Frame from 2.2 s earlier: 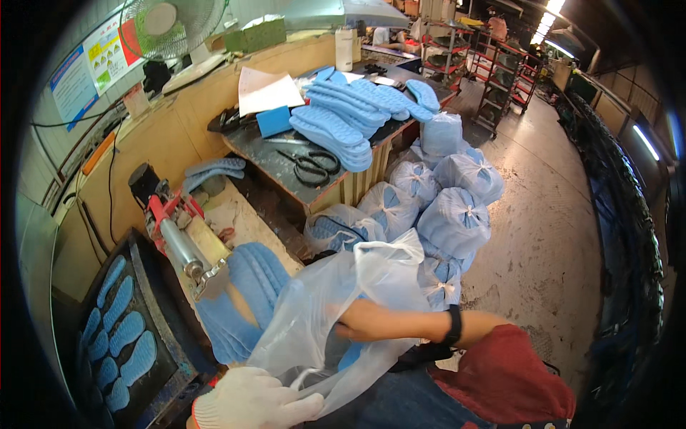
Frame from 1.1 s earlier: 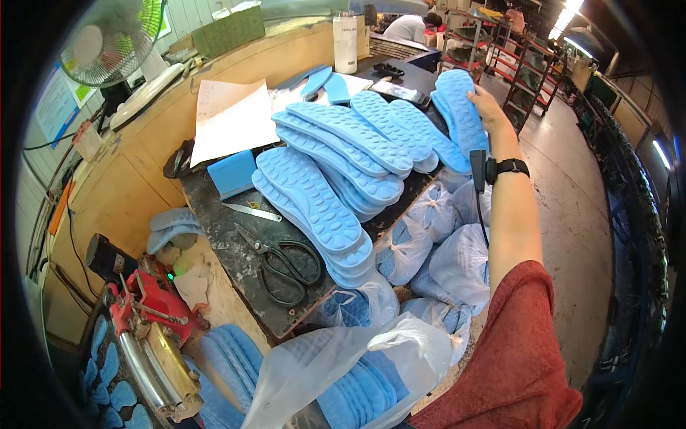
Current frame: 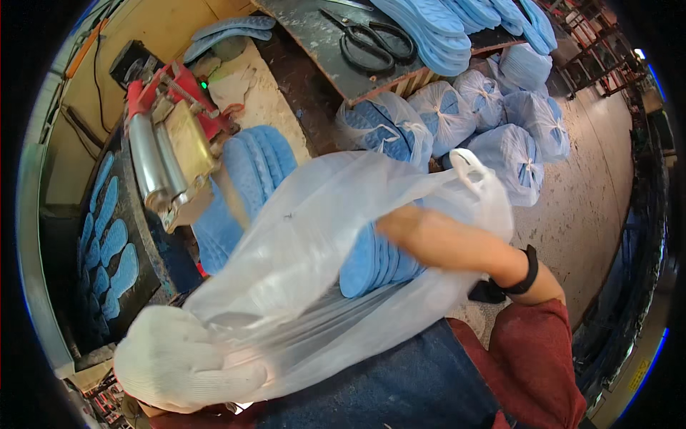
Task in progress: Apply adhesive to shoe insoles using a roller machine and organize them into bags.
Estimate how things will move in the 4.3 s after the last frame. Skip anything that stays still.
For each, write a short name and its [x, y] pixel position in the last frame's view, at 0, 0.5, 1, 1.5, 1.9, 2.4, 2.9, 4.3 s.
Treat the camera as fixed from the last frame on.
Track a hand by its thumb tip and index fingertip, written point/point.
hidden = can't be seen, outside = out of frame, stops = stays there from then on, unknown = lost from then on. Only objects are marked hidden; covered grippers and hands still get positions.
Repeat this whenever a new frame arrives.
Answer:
translucent white plastic bag: [322, 263] [303, 293] [273, 324] [286, 313] [256, 306] [294, 273] [258, 305] [250, 351]
stack of blue insoles: [377, 261] [376, 282] [378, 278] [406, 237] [474, 110] [195, 314] [208, 306] [161, 197]
left hand: [239, 391]/[270, 372] [223, 397]/[250, 395] [236, 391]/[253, 383] [198, 354]/[211, 349] [238, 406]/[241, 351] [264, 386]/[234, 341] [223, 327]/[206, 298] [233, 401]/[228, 358]
right hand: [405, 248]/[385, 234] [394, 262]/[384, 238] [358, 256]/[322, 243] [468, 292]/[431, 209] [498, 155]/[480, 115] [233, 358]/[185, 314] [200, 339]/[191, 267] [216, 305]/[233, 296]

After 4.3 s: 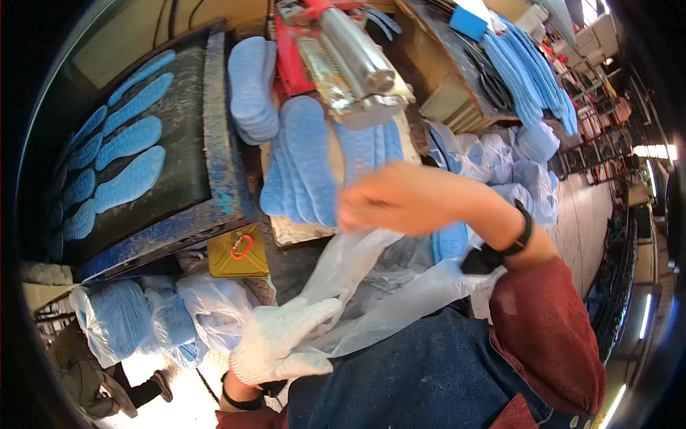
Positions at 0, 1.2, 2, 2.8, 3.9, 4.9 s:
translucent white plastic bag: [381, 290] [465, 254] [408, 252] [467, 259] [448, 251] [392, 226]
blue insole: hidden [511, 182] [254, 69] [255, 62] stops
pair of blue insoles: hidden hidden hidden [467, 260] [475, 238] [438, 83]
left hand: [334, 367]/[332, 304] [389, 312]/[349, 233] [334, 349]/[333, 316] [367, 411]/[344, 318] [386, 252]/[399, 221] unknown
right hand: [350, 226]/[356, 228] [514, 201]/[489, 179] [254, 44]/[268, 36] [474, 235]/[470, 224] [491, 252]/[475, 226] [433, 83]/[440, 81]

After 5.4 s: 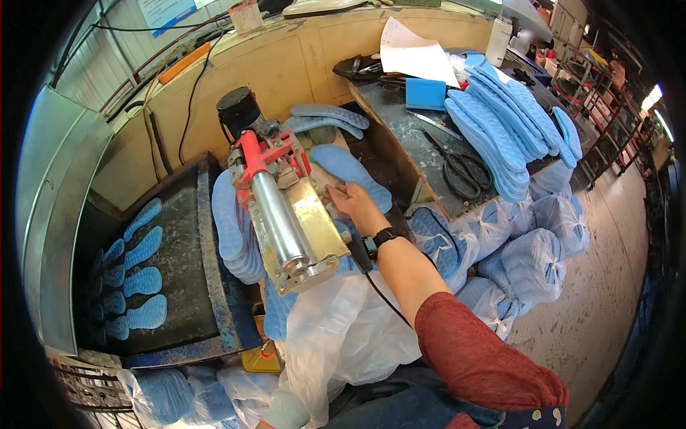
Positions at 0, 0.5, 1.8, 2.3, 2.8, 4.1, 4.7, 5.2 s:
translucent white plastic bag: [343, 332] [378, 355] hidden hidden [395, 225] stops
tied bag of blue insoles: [533, 265] [533, 265] [533, 265] [533, 265] [532, 265] [476, 302] [471, 304] [471, 304]
left hand: [304, 380]/[304, 362] [352, 398]/[358, 382] [384, 339]/[388, 330] [388, 344]/[392, 337] [410, 334]/[410, 329] [385, 362]/[393, 348] [361, 379]/[363, 364] [323, 385]/[326, 370]
right hand: [343, 181]/[334, 180] [400, 382]/[378, 347] [423, 249]/[417, 241] [456, 248]/[448, 248] [547, 269]/[552, 262] [487, 291]/[490, 289] [477, 267]/[476, 265] [460, 173]/[463, 149]

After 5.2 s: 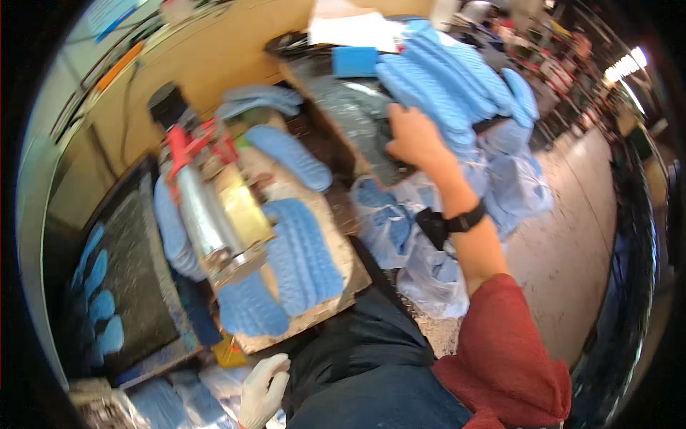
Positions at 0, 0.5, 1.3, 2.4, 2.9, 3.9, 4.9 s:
black scissors: [394, 145] [454, 292] [449, 262] [413, 193] [372, 136] stops
blue insole: hidden hidden hidden hidden hidden [219, 199] [137, 316]
left hand: [285, 375]/[285, 359] [300, 356]/[303, 345] [322, 346]/[322, 335] [295, 366]/[295, 351] [246, 392]/[222, 364] [183, 246]/[167, 216] [129, 326]/[124, 323]
right hand: [398, 141]/[399, 114] [443, 294]/[447, 283] [452, 251]/[443, 258] [408, 197]/[417, 176] [298, 236]/[300, 224] [326, 211]/[319, 211] [305, 221]/[299, 208]

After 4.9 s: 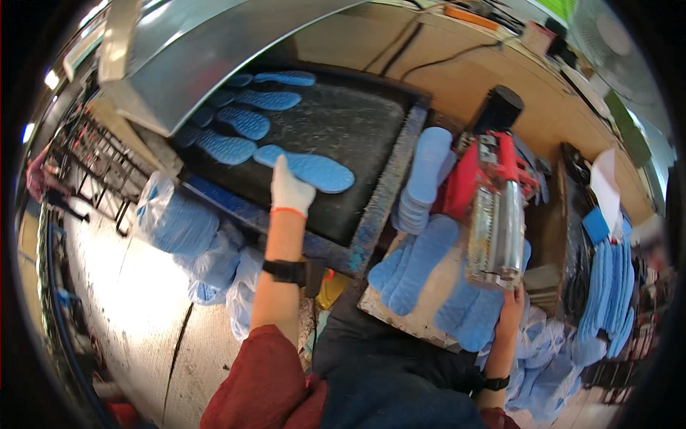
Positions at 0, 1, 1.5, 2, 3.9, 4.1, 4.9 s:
blue insole: hidden [469, 239] [342, 147] [338, 135] [311, 124] stops
blue insole: hidden hidden [465, 294] [523, 291] [344, 109] [343, 108] [339, 103]
blue insole: hidden hidden hidden hidden [521, 264] [518, 239] [427, 260]
left hand: [293, 165]/[288, 157] [435, 237]/[452, 237] [344, 144]/[327, 131] [309, 110]/[299, 102] [317, 85]/[323, 80] [372, 100]/[385, 97] [423, 239]/[441, 246]
right hand: [508, 283]/[509, 271] [468, 296]/[486, 281] [469, 292]/[481, 281] [520, 290]/[528, 277] [511, 281]/[515, 269] [541, 266]/[543, 247] [461, 290]/[468, 282]

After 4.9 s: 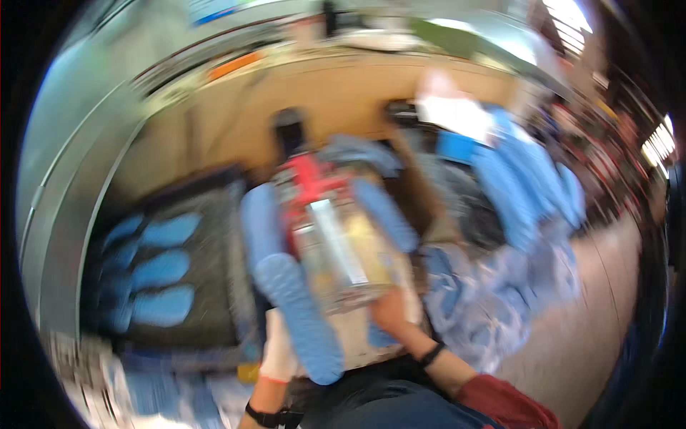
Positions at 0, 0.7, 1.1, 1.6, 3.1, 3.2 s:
blue insole: [300, 317] [167, 205] stops
blue insole: hidden hidden hidden [373, 234] [230, 287] [227, 288]
left hand: [277, 308]/[301, 299] [148, 212]/[169, 209] [136, 281]/[146, 259] [218, 313]/[230, 273] [235, 295]/[223, 288] [230, 290]/[221, 282]
right hand: [371, 302]/[373, 291] [375, 305]/[378, 289] [388, 300]/[389, 292] [407, 243]/[398, 231] [392, 298]/[386, 294] [403, 292]/[395, 286]

